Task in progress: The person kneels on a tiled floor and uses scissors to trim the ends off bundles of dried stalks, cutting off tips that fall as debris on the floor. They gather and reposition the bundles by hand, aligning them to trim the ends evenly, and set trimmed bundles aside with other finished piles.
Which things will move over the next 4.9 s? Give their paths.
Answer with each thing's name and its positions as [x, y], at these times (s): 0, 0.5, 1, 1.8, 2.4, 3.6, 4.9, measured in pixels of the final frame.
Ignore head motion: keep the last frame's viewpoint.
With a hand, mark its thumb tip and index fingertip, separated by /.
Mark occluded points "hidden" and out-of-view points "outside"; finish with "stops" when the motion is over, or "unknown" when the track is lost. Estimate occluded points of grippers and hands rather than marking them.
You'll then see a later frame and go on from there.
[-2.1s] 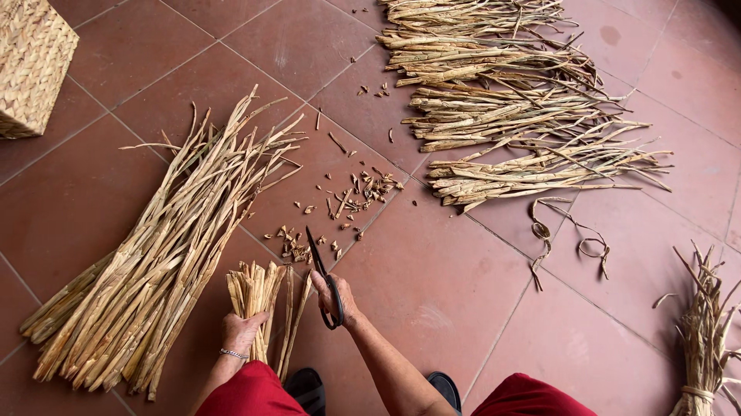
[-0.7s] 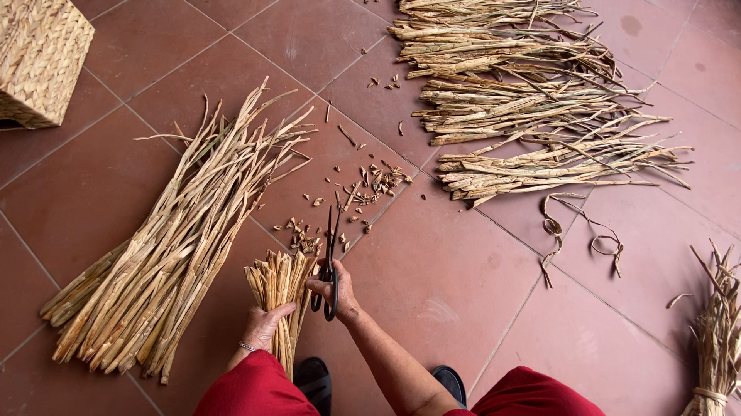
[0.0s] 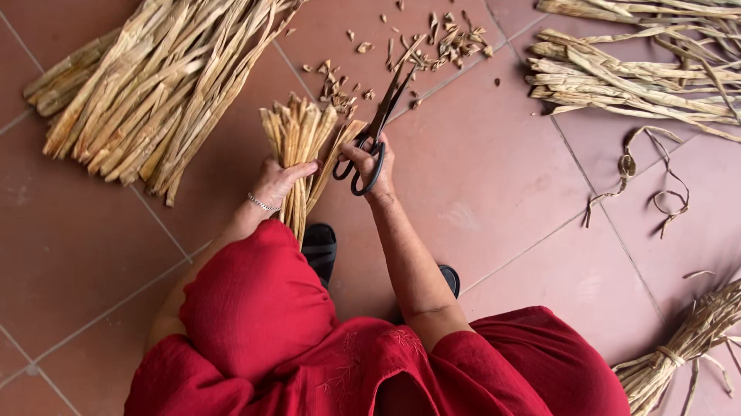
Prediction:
black metal scissors: [375, 134] [364, 126] [345, 137] [329, 153] [335, 168] [339, 152] [365, 139]
bundle of dried stalks: [296, 173] [302, 178] [284, 168] [283, 170] [267, 170] [271, 176] [295, 173]
left hand: [313, 166]/[312, 154] [317, 171]/[323, 162] [300, 159]/[297, 146] [299, 162]/[296, 152] [281, 156]/[276, 154] [288, 172]/[292, 156] [310, 172]/[298, 155]
right hand: [344, 145]/[356, 130] [342, 145]/[353, 126] [336, 140]/[339, 134] [331, 149]/[331, 151] [331, 161]/[339, 175] [337, 151]/[339, 152] [366, 138]/[359, 152]

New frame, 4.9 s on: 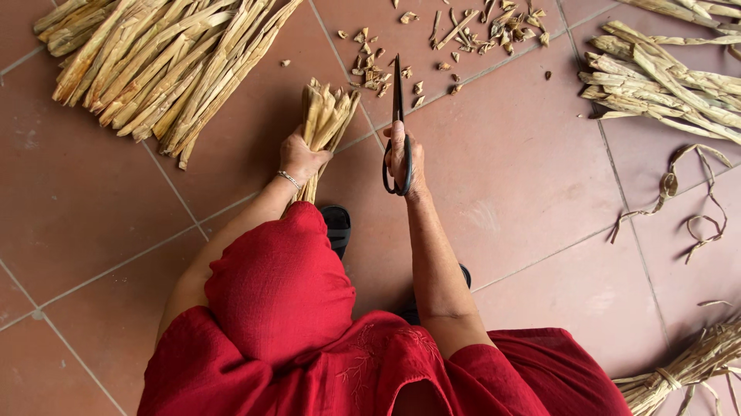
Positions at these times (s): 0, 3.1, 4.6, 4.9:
black metal scissors: [398, 129] [421, 167] stops
bundle of dried stalks: [315, 150] [566, 5] [532, 64] [526, 70]
right hand: [397, 125]/[386, 137] outside [612, 12]/outside [586, 22]/outside

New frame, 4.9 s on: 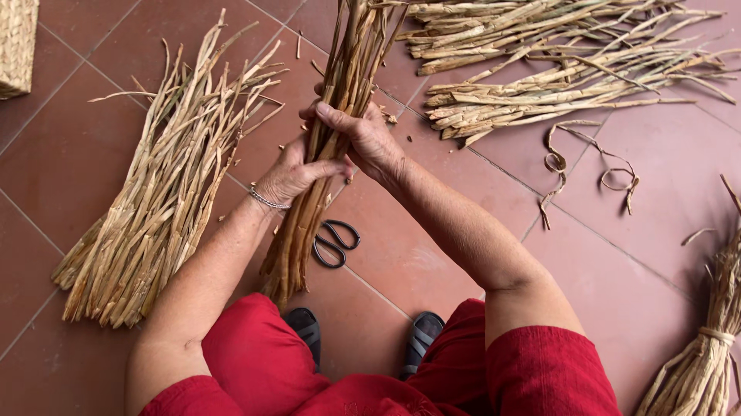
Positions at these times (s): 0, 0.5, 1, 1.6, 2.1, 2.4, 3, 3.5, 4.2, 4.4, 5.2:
black metal scissors: [329, 239] [329, 239] [308, 226] [306, 131] [296, 124] [296, 125] [253, 145] [264, 141] [326, 117] [334, 107] [365, 83]
bundle of dried stalks: [325, 144] [237, 143] [200, 152] [187, 153] [194, 156] [204, 156] [196, 158] [206, 161] [195, 162] [199, 168] [205, 175]
left hand: [342, 166]/[339, 146] [262, 143]/[261, 142] [217, 135]/[228, 150] [211, 137]/[208, 140] [221, 146]/[216, 153] [228, 145]/[226, 153] [210, 145]/[221, 150] [208, 147]/[233, 161] [200, 152]/[221, 154] [206, 155]/[225, 154] [222, 172]/[224, 178]
right hand: [324, 108]/[318, 93] [319, 237]/[319, 216] [324, 240]/[332, 223] [322, 144]/[326, 124] [318, 136]/[313, 118] [320, 132]/[315, 119] [301, 143]/[270, 135] [290, 157]/[289, 122] [344, 118]/[326, 109] [352, 106]/[335, 101] [368, 96]/[366, 76]

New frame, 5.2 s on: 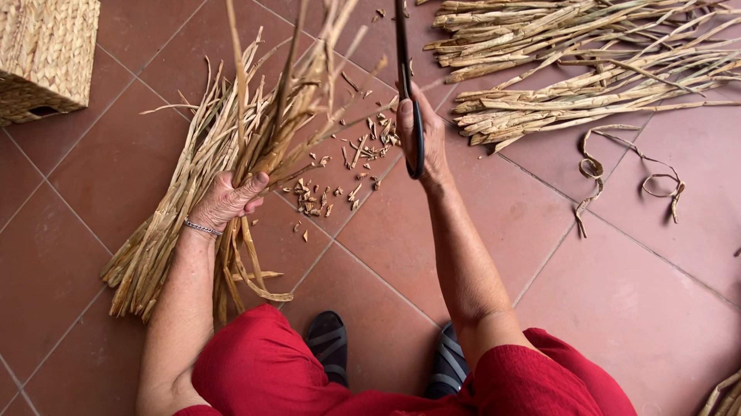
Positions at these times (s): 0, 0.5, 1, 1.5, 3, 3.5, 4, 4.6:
black metal scissors: [408, 87] [433, 94] [431, 84] [423, 94] [360, 125] [305, 174] [299, 187] [304, 182]
bundle of dried stalks: [248, 179] [260, 193] [259, 187] [262, 188] [213, 170] stops
left hand: [264, 177]/[264, 183] [275, 203]/[271, 206] [272, 190]/[268, 199] [277, 192]/[270, 199] [223, 149]/[226, 160] [229, 146]/[226, 156] [235, 148]/[236, 154] [238, 150]/[239, 158]
right hand: [406, 101]/[403, 82] [426, 95]/[437, 67] [436, 91]/[420, 81] [423, 96]/[413, 86] [366, 130]/[350, 126] [307, 186]/[304, 168] [302, 187]/[292, 189] [306, 177]/[300, 196]

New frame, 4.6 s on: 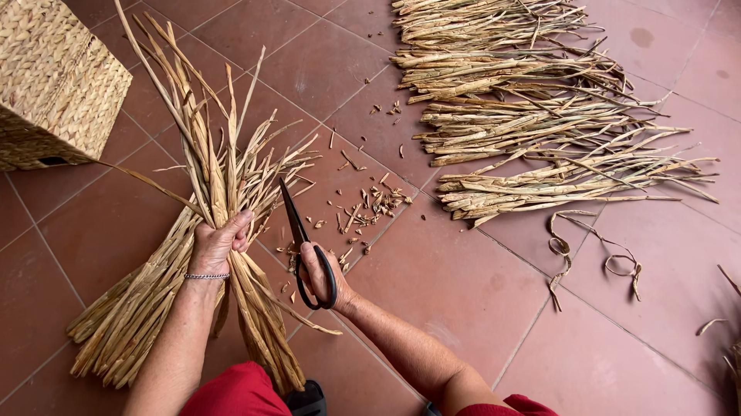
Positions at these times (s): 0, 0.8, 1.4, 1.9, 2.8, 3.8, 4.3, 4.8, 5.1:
black metal scissors: [303, 247] [319, 234] [329, 227] [338, 224] [345, 222] [345, 220] [345, 220] [349, 217] [351, 216]
left hand: [248, 215]/[246, 222] [249, 211]/[246, 217] [250, 209]/[247, 214] [248, 209]/[247, 214] [248, 207]/[246, 213] [246, 212]/[236, 206] stops
right hand: [306, 243]/[297, 260] [322, 230]/[308, 236] [329, 222]/[316, 227] [337, 219]/[326, 224] [341, 217]/[333, 221] [338, 218]/[331, 222] [338, 218]/[331, 222] [341, 214]/[335, 219] [343, 213]/[335, 218]

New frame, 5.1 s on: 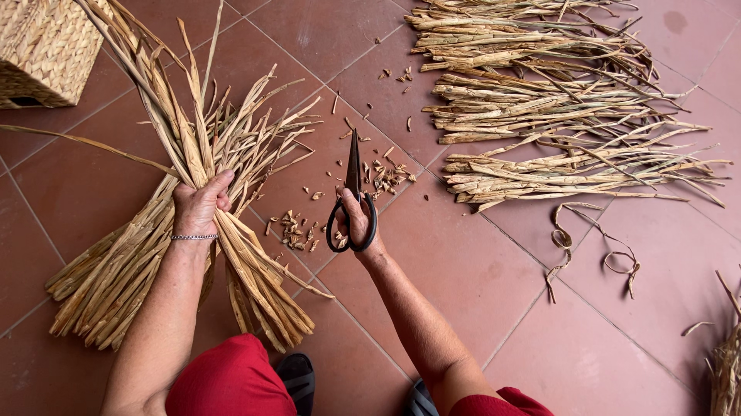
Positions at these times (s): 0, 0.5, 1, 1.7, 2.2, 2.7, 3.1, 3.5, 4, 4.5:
black metal scissors: [353, 193] [352, 193] [353, 192] [357, 190] [355, 186] [357, 185] [361, 182] [367, 179] [369, 179] [375, 177]
bundle of dried stalks: [205, 194] [204, 194] [200, 194] [198, 194] [193, 192] [190, 191] [186, 192] [182, 193] [179, 192] [174, 193]
left hand: [230, 173]/[223, 170] [228, 172]/[221, 171] [223, 170]/[218, 170] [220, 170]/[214, 172] [216, 168]/[209, 169] [211, 166]/[204, 170] [207, 166]/[202, 170] [201, 166]/[197, 169] [198, 166]/[195, 172] [192, 165]/[191, 173]
right hand: [346, 189]/[336, 194] [344, 190]/[336, 195] [345, 188]/[336, 193] [350, 185]/[341, 188] [348, 182]/[339, 186] [348, 181]/[340, 186] [355, 178]/[345, 182] [362, 175]/[351, 177] [364, 172]/[354, 175] [372, 171]/[360, 172]

